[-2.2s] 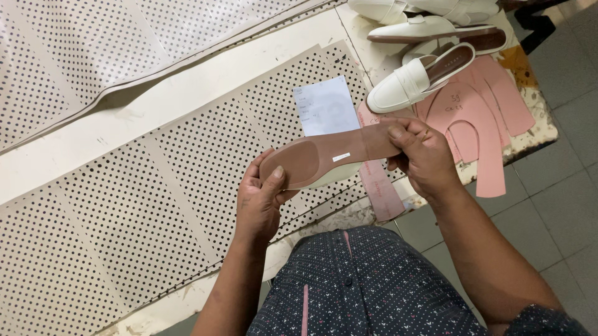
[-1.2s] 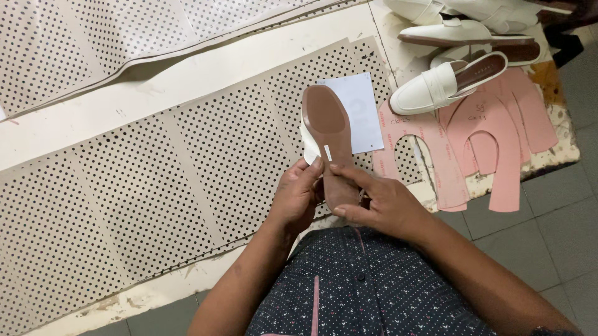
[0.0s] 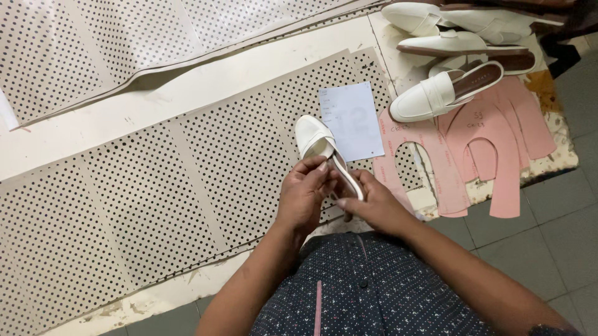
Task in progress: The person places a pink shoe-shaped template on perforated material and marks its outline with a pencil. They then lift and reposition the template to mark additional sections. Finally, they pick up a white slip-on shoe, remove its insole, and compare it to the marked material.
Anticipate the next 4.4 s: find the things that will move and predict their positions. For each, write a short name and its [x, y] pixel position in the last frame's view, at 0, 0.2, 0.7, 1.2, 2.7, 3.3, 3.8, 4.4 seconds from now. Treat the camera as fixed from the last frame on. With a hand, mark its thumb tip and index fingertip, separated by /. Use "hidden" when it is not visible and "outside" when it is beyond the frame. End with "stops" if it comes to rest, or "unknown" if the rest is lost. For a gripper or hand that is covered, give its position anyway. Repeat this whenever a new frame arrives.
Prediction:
white slip-on loafer mule: [327, 157] [324, 160] [320, 169] [339, 160] [360, 129] [354, 143] [351, 145] [358, 125]
left hand: [320, 164]/[321, 157] [327, 169]/[302, 151] [273, 152]/[278, 142] [300, 161]/[313, 146] [314, 159]/[310, 150] [335, 174]/[338, 164] [333, 174]/[339, 165] [342, 178]/[345, 156]
right hand: [340, 203]/[345, 179] [345, 202]/[347, 179] [365, 189]/[352, 176] [359, 166]/[357, 158] [410, 158]/[397, 145] [356, 200]/[356, 177] [353, 203]/[355, 178] [397, 157]/[379, 158]

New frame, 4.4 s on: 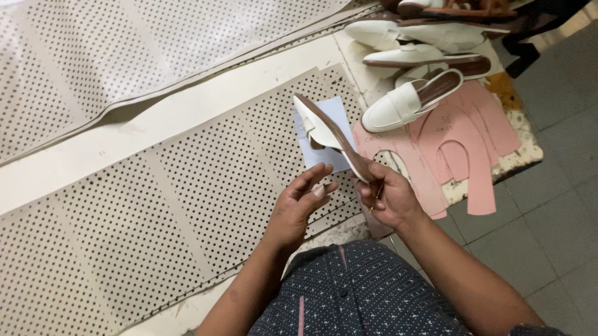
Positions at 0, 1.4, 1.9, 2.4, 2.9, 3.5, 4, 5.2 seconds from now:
white slip-on loafer mule: [332, 137] [358, 125] stops
white slip-on loafer mule: [410, 102] [345, 177] [296, 185] [300, 167] stops
left hand: [319, 190]/[321, 168] [280, 169]/[301, 162] [240, 166]/[253, 157] [300, 183]/[286, 167] [302, 183]/[282, 171] [290, 178]/[287, 170] [288, 176]/[281, 169] [287, 178]/[280, 170]
right hand: [371, 165]/[354, 167] [347, 191]/[346, 184] [369, 171]/[351, 187] [338, 204]/[327, 196] [332, 213]/[325, 204] [329, 216]/[322, 208] [328, 218]/[320, 207] [325, 222]/[321, 204]

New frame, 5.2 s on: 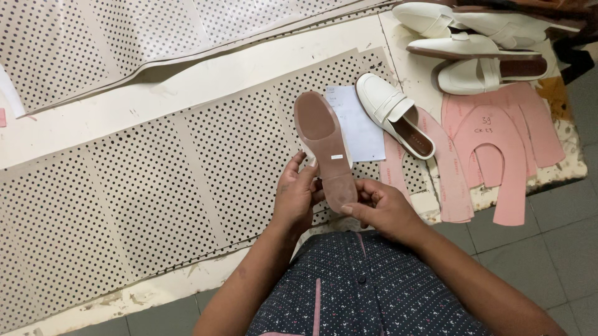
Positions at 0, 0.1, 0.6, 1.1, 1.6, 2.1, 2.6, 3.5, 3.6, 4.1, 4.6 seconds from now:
white slip-on loafer mule: [394, 115] [394, 115] [394, 112] [366, 123] [353, 139] [422, 107] [456, 103] stops
white slip-on loafer mule: [326, 152] [316, 148] [300, 163] [314, 162] [322, 167] [411, 148] [459, 140] stops
white slip-on loafer mule: [466, 48] [466, 48] [466, 48] [466, 48] [466, 48] [466, 48] [466, 48] [480, 48] [481, 53] [431, 66] [356, 150]
brown strappy sandal: [533, 6] [533, 6] [533, 6] [533, 6] [533, 6] [533, 6] [535, 5] [505, 48] stops
left hand: [312, 160]/[304, 152] [295, 155]/[302, 147] [260, 155]/[310, 143] [276, 148]/[318, 140] [293, 152]/[322, 147] [293, 157]/[306, 149] [261, 164]/[269, 157] [281, 173]/[275, 160] [280, 173]/[274, 159] [290, 164]/[282, 152] [348, 187]/[343, 159]
right hand: [346, 209]/[343, 191] [341, 216]/[340, 191] [401, 156]/[429, 127] [372, 177]/[389, 167] [347, 182]/[357, 164] [431, 135]/[428, 126] [534, 45]/[569, 13] [495, 69]/[529, 55] [485, 71]/[503, 55] [447, 82]/[453, 88] [382, 154]/[370, 164]

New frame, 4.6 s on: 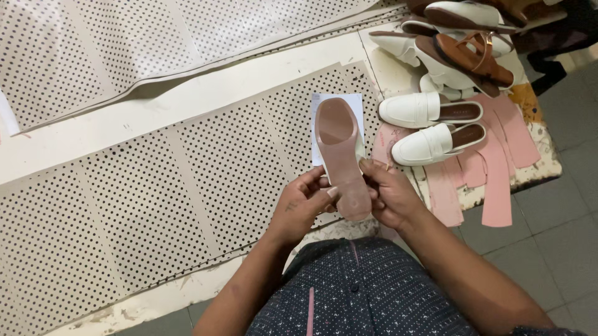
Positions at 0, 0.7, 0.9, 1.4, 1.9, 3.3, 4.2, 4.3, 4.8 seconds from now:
white slip-on loafer mule: [436, 144] [436, 144] [436, 144] [436, 144] [436, 144] [436, 144] [383, 208] [379, 201] [368, 173]
white slip-on loafer mule: [342, 157] [338, 158] [338, 156] [298, 161] [312, 168] [406, 94] [413, 88] stops
left hand: [336, 192]/[331, 167] [327, 188]/[326, 165] [329, 188]/[324, 164] [274, 159]/[314, 153] [260, 157]/[274, 148] [278, 161]/[300, 160] [379, 235]/[387, 198] [359, 196]/[363, 179] [346, 175]/[335, 155]
right hand: [367, 160]/[357, 170] [361, 163]/[351, 173] [359, 162]/[352, 171] [334, 197]/[335, 195] [357, 188]/[354, 172] [444, 107]/[450, 99] [420, 191]/[415, 182] [438, 198]/[437, 193] [394, 218]/[392, 215]

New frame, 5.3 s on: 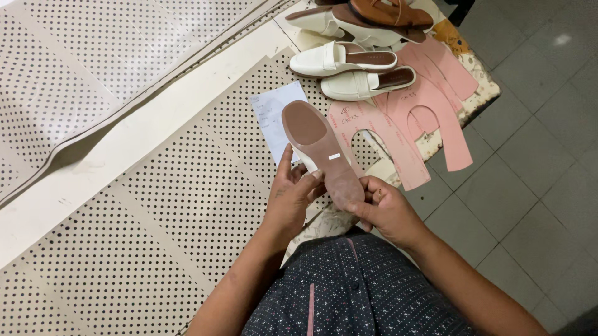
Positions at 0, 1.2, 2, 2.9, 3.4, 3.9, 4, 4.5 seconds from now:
white slip-on loafer mule: [323, 156] [466, 134] [403, 122] [407, 95] stops
white slip-on mule: outside outside outside outside outside outside outside [249, 183]
left hand: [318, 173]/[290, 144] [258, 179]/[257, 172] [248, 193]/[245, 187] [253, 206]/[239, 199] [248, 210]/[236, 204] [254, 202]/[240, 196] [263, 197]/[245, 190] [287, 203]/[289, 188]
right hand: [349, 205]/[346, 191] [417, 174]/[426, 168] [430, 134]/[432, 118] [387, 20]/[390, 18] outside outside outside [304, 162]/[299, 154]

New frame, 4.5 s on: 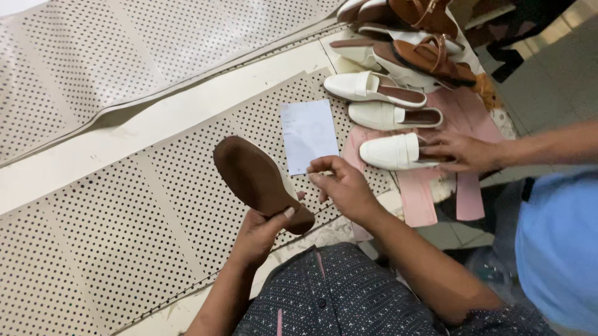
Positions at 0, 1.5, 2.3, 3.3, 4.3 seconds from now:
white slip-on mule: [263, 183] [283, 159] [286, 174] [305, 176] [370, 74]
left hand: [293, 211]/[298, 197] [271, 181]/[293, 186] [282, 190]/[265, 165] [230, 175]/[249, 165] [251, 204]/[245, 191]
right hand: [318, 177]/[316, 168] [311, 210]/[307, 205] [306, 227]/[307, 218] [367, 171]/[358, 166] [355, 217]/[356, 205]

